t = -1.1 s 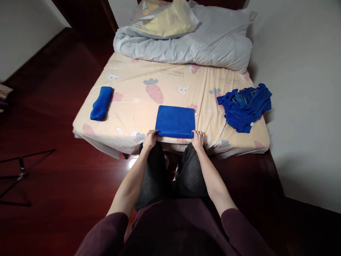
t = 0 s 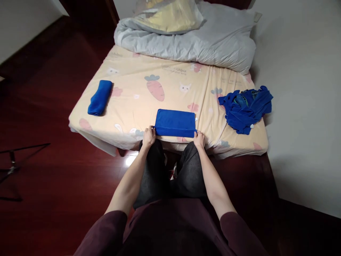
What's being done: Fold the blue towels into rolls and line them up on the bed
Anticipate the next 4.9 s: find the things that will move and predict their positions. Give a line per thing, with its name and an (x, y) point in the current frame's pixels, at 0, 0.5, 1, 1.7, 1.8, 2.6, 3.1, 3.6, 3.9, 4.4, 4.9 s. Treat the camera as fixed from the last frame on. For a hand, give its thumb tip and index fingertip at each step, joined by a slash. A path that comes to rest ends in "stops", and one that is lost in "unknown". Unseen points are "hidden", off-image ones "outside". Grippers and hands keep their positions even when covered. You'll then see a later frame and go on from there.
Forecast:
left hand: (154, 128)/(155, 128) (154, 129)/(154, 128) (158, 134)/(161, 129) (153, 134)/(159, 128) (153, 133)/(158, 128) (153, 129)/(154, 128) (154, 128)/(154, 126) (155, 128)/(154, 126) (154, 128)/(153, 125) (159, 132)/(163, 128) (156, 133)/(162, 125)

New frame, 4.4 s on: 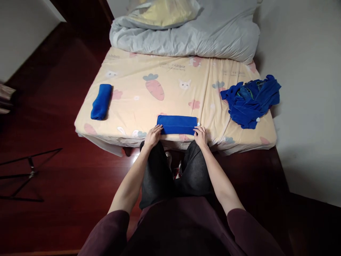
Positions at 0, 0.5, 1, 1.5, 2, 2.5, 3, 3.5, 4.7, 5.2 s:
blue towel: (177, 125) (177, 124) (177, 128) (177, 127) (176, 130) (177, 130) (177, 130) (180, 129) (123, 105) (100, 93)
left hand: (160, 133)/(165, 128) (158, 134)/(164, 125) (156, 135)/(160, 129) (159, 131)/(156, 125) (156, 126)/(156, 125) (157, 125)/(156, 126) (161, 136)/(157, 132) (169, 122)/(168, 128) (136, 121)/(130, 111) (119, 110)/(113, 105)
right hand: (196, 132)/(192, 130) (196, 134)/(192, 127) (198, 133)/(195, 128) (196, 130)/(196, 130) (197, 129)/(196, 132) (197, 131)/(196, 133) (198, 131)/(198, 132) (198, 132)/(198, 133) (107, 108)/(116, 105) (69, 86)/(82, 82)

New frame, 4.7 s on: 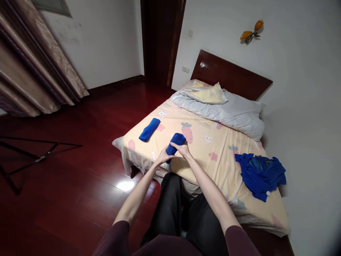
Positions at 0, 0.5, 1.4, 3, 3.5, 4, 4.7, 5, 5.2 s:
blue towel: (175, 143) (161, 128) (157, 129) hidden (157, 130) stops
blue towel: hidden hidden hidden (255, 177) (258, 179) (270, 184) (255, 218) (229, 220) (222, 224)
left hand: (176, 156)/(174, 146) (162, 141)/(159, 136) (160, 141)/(155, 134) unknown
right hand: (171, 143)/(174, 142) (156, 123)/(160, 122) (151, 125)/(156, 123) (242, 203)/(244, 201) (261, 189)/(263, 185) (268, 188)/(265, 183) (217, 226)/(220, 209) (204, 229)/(201, 226) (193, 236)/(192, 222)

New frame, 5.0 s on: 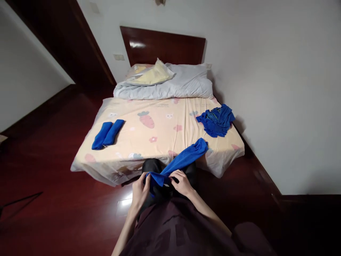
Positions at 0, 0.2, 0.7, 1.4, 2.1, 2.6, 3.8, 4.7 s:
blue towel: (180, 161) (176, 166) (172, 171) (154, 169) (138, 186) (135, 176) (153, 151) (156, 113)
left hand: (151, 174)/(152, 175) (144, 182)/(146, 183) (144, 185)/(149, 178) (108, 173)/(108, 172) (66, 177)/(58, 182) (55, 175)/(43, 181) (79, 152)/(79, 153) (103, 120)/(102, 120)
right hand: (171, 179)/(168, 178) (167, 188)/(161, 180) (169, 177)/(162, 177) (181, 179)/(178, 180) (190, 202)/(189, 199) (209, 179)/(208, 179) (219, 137)/(219, 137) (203, 115)/(201, 114)

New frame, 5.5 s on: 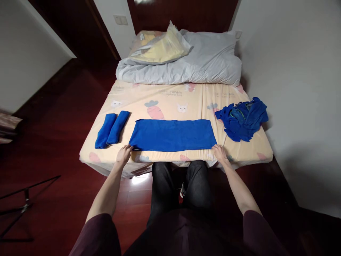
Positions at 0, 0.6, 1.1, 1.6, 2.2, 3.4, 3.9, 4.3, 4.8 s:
left hand: (129, 151)/(134, 150) (147, 144)/(148, 140) (164, 145)/(164, 137) (164, 144)/(164, 136) (164, 144)/(164, 137) (143, 141)/(139, 136) (166, 140)/(164, 133) (160, 131)/(157, 125) (145, 129)/(138, 124)
right hand: (215, 149)/(211, 150) (201, 147)/(199, 145) (166, 145)/(163, 140) (187, 141)/(187, 135) (204, 140)/(207, 133) stops

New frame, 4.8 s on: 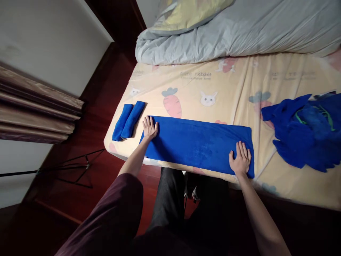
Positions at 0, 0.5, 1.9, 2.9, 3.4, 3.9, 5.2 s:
blue towel: (196, 144) (196, 144) (196, 144) (196, 144) (196, 144) (187, 144) (188, 145)
left hand: (158, 124)/(152, 118) (159, 136)/(157, 127) (159, 136)/(158, 128) (160, 168)/(158, 160) (189, 177)/(191, 171) (188, 164)/(191, 159) (187, 165)/(190, 161)
right hand: (233, 153)/(237, 143) (230, 150)/(235, 142) (237, 133)/(241, 123) (214, 125)/(213, 121) (189, 123)/(191, 121) (188, 123)/(191, 121) (188, 121)/(194, 121)

